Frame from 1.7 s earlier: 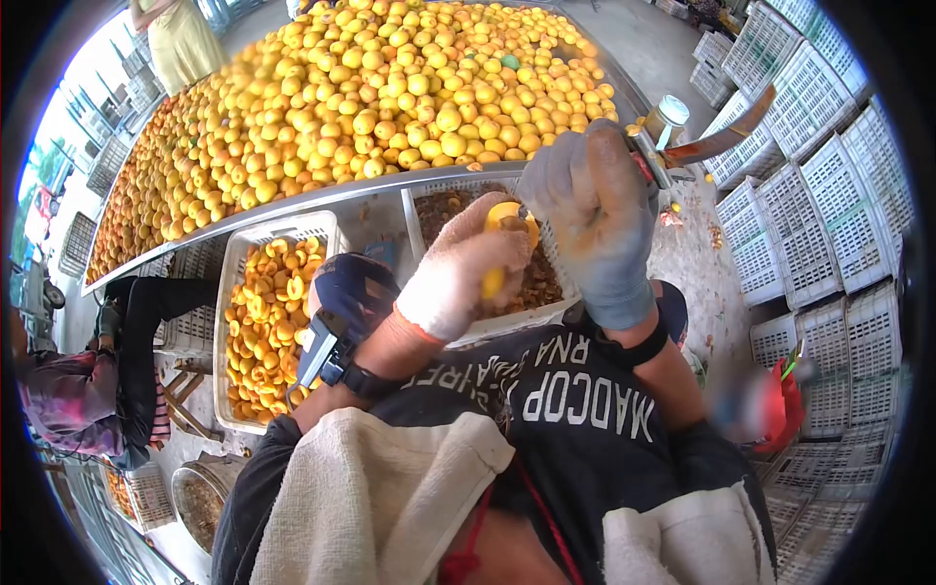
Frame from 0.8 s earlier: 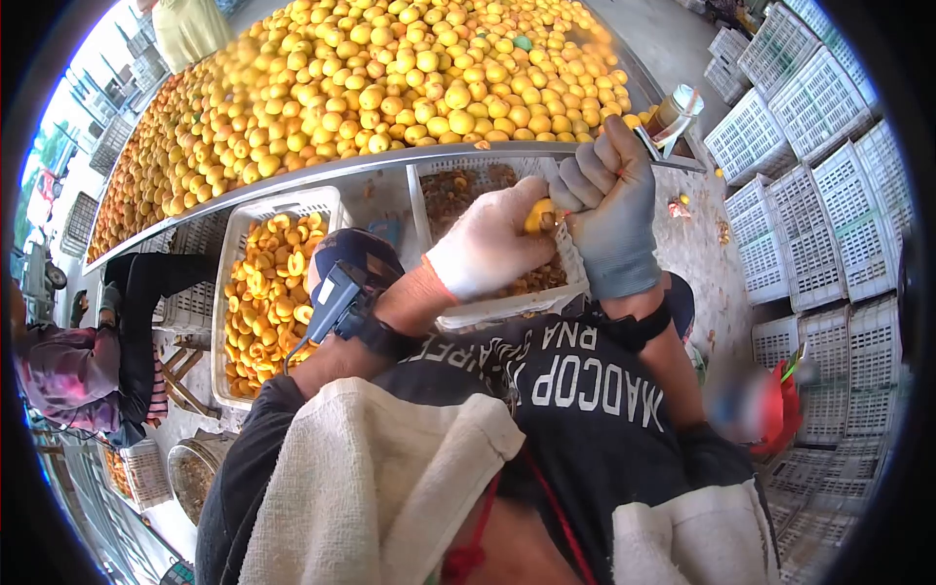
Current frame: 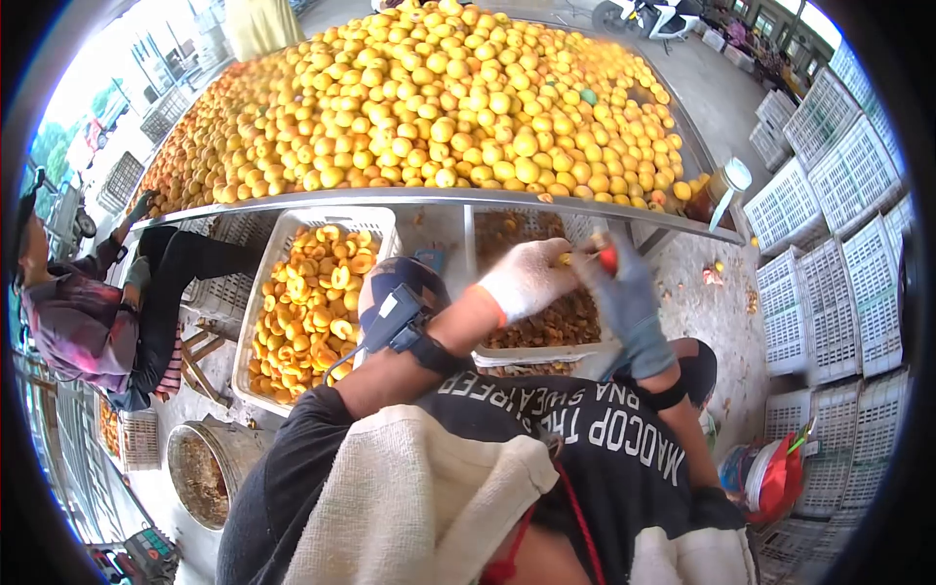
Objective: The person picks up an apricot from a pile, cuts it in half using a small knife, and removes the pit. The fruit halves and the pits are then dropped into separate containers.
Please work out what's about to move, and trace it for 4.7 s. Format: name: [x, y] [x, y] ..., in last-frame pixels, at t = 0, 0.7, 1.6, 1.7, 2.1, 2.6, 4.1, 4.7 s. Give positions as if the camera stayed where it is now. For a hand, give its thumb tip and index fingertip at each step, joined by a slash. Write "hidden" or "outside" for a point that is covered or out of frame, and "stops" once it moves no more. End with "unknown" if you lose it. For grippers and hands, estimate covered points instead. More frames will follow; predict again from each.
red-handled curved knife: [604, 249] [613, 270] [611, 248] [615, 246] [613, 225] [623, 240] [611, 243] [664, 205]
yellow apricot: hidden hidden [516, 123] [521, 129] [588, 178] [597, 178] [611, 217] [629, 234]
left hand: [572, 273]/[567, 260] [311, 228]/[288, 228] [532, 145]/[522, 131] [528, 126]/[521, 128] [578, 159]/[591, 164] [608, 208]/[602, 160] [591, 182]/[618, 222] [630, 227]/[631, 226]
right hand: [577, 256]/[593, 251] [600, 285]/[611, 280] [605, 258]/[607, 264] [607, 257]/[608, 262] [604, 238]/[608, 243] [610, 258]/[612, 260] [595, 255]/[614, 245] [653, 217]/[658, 210]

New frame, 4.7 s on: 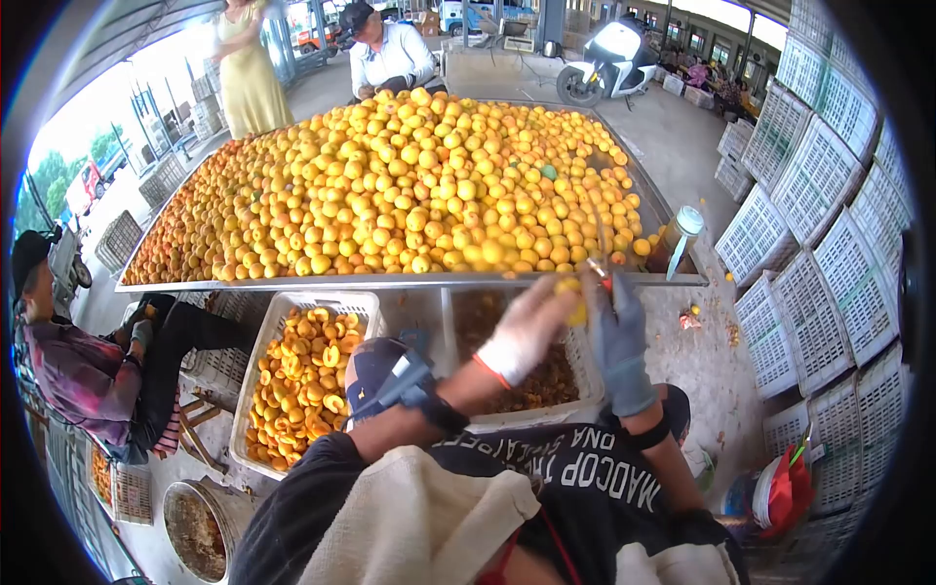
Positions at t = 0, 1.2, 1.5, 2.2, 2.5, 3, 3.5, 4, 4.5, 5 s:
red-handled curved knife: [600, 269] [626, 278] [634, 281] [673, 278] [658, 287] [659, 271] [629, 271] [630, 273] [568, 311] [567, 319]
yellow apricot: [570, 300] [533, 307] [522, 308] [543, 357] [547, 366] [555, 370] [551, 368] [555, 347] [528, 330] [467, 293]
left hand: [568, 293]/[574, 292] [539, 330]/[570, 341] [500, 281]/[539, 291] [538, 300]/[574, 330] [553, 329]/[563, 350] [568, 342]/[574, 354] [569, 376]/[577, 355] [561, 363]/[569, 330] [530, 290]/[542, 310] [483, 304]/[471, 284]
right hand: [590, 281]/[597, 274] [534, 355]/[548, 344] [602, 296]/[615, 278] [649, 261]/[638, 304] [627, 276]/[608, 308] [636, 250]/[639, 303] [606, 256]/[613, 307] [607, 256]/[613, 299] [555, 309]/[562, 316] [547, 327]/[553, 314]

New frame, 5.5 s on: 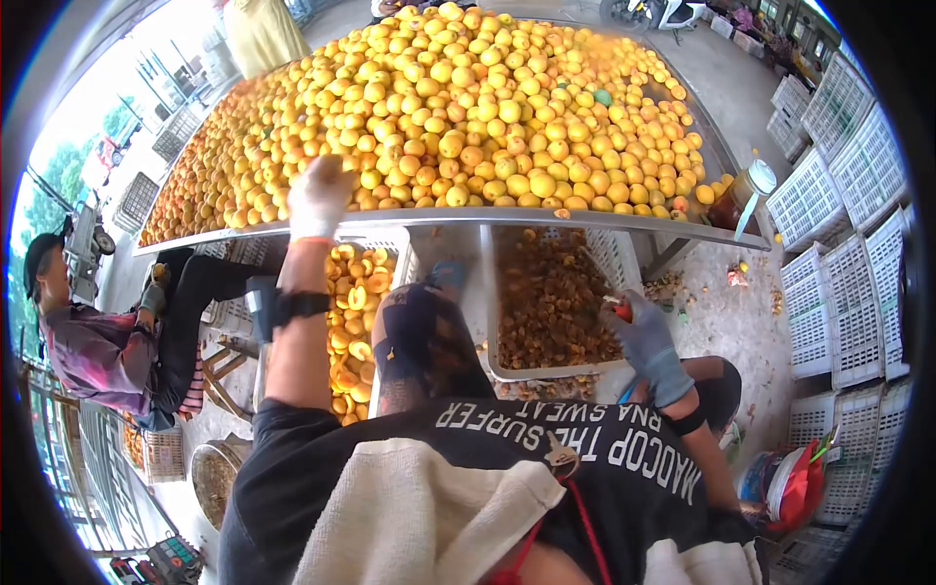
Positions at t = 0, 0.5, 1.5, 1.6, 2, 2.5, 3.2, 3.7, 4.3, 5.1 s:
red-handled curved knife: [617, 304] [632, 298] [620, 303] [619, 305] [623, 312] [628, 293] [619, 277] [682, 254] [673, 245] [691, 261]
yellow apricot: hidden [454, 133] [588, 246] [593, 247] [604, 260] [620, 256] [619, 249] [644, 278] [638, 305] [592, 281]
left hand: [353, 174]/[339, 167] [475, 153]/[475, 137] [596, 277]/[596, 227] [601, 280]/[603, 242] [619, 290]/[601, 251] [622, 252]/[615, 252] [613, 231]/[632, 251] [650, 296]/[655, 259] [632, 293]/[632, 297] [571, 244]/[602, 286]
right hand: [604, 315]/[619, 306] [617, 308]/[631, 304] [602, 318]/[618, 312] [603, 319]/[620, 311] [603, 325]/[626, 318] [609, 303]/[630, 303] [609, 288]/[623, 281] [665, 270]/[672, 249] [652, 251]/[649, 260] [649, 262]/[661, 261]

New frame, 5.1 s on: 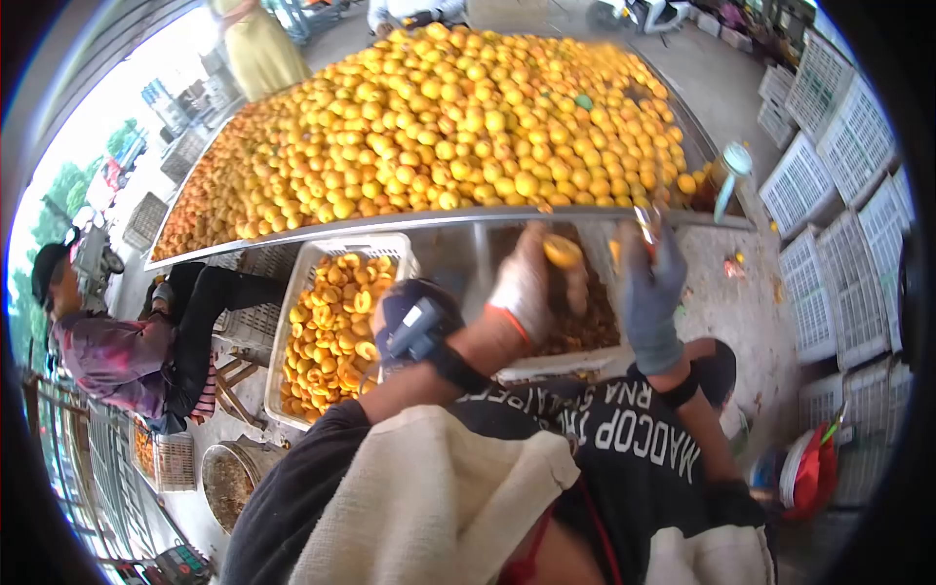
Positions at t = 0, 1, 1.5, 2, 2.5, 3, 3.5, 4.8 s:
red-handled curved knife: [648, 225] [710, 227] [708, 216] [698, 237] [604, 259] [598, 255] [607, 250] [608, 253]
yellow apricot: [562, 253] [597, 294] [604, 292] [591, 267] [574, 263] hidden hidden hidden
yellow apricot: hidden hidden hidden hidden hidden hidden [491, 165] [573, 192]
left hand: [543, 224]/[573, 259] [609, 303]/[620, 279] [610, 317]/[613, 287] [605, 259]/[599, 279] [582, 272]/[577, 260] [308, 244]/[305, 243] [504, 173]/[500, 160] [580, 216]/[578, 173]
right hand: [608, 229]/[621, 228] [665, 209]/[657, 265] [682, 195]/[679, 254] [690, 207]/[687, 250] [587, 274]/[587, 258] [577, 269]/[577, 279] [591, 260]/[588, 260] [592, 268]/[609, 276]

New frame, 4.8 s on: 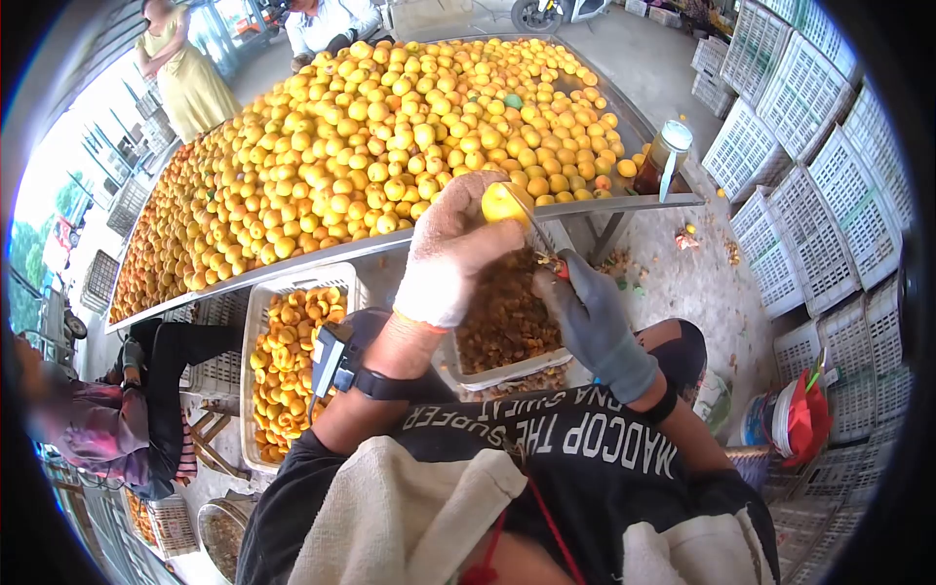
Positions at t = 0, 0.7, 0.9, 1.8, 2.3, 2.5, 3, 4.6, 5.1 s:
red-handled curved knife: [551, 260] [546, 272] [544, 277] [548, 257] [535, 259] [554, 264] [606, 216] [511, 247] [489, 354]
yellow apricot: [506, 205] [505, 222] [510, 219] [529, 218] [504, 220] [494, 219] [568, 271] hidden hidden
left hand: [516, 230]/[509, 183] [521, 244]/[507, 205] [524, 238]/[513, 199] [533, 244]/[534, 238] [478, 203]/[525, 221] [467, 206]/[518, 225] [565, 286]/[571, 287] [541, 292]/[542, 274] [553, 386]/[563, 360]
right hand: [537, 279]/[557, 283] [527, 292]/[549, 282] [524, 293]/[544, 282] [536, 274]/[552, 265] [526, 283]/[540, 279] [544, 282]/[563, 269] [580, 239]/[590, 232] [504, 279]/[524, 252] [502, 347]/[521, 338]

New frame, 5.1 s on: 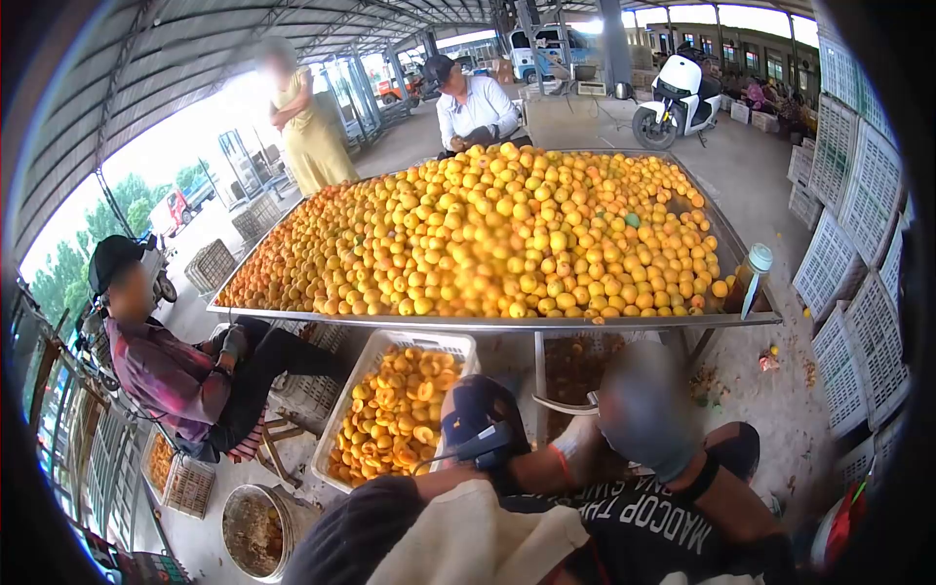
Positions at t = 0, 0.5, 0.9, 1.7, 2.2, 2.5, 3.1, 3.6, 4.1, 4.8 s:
red-handled curved knife: [592, 408] [591, 367] [655, 318] [624, 375] [636, 320] [610, 343] [656, 335] [661, 331] [636, 341] [726, 318]
yellow apricot: hidden hidden [616, 363] [591, 339] [613, 344] [604, 357] [618, 369] [597, 373] [594, 361] [603, 378]
left hand: [627, 456]/[640, 437] [641, 412]/[640, 386] [595, 332]/[630, 361] [603, 360]/[606, 340] [598, 349]/[611, 339] [604, 353]/[611, 353] [608, 385]/[616, 367] [605, 362]/[616, 353] [595, 340]/[610, 331] [613, 372]/[621, 365]
right hand: [602, 405]/[617, 399] [611, 378]/[625, 360] [630, 332]/[650, 335] [607, 394]/[621, 367] [602, 361]/[630, 332] [604, 377]/[622, 332] [634, 367]/[637, 343] [631, 346]/[640, 340] [626, 343]/[637, 342] [684, 311]/[670, 332]

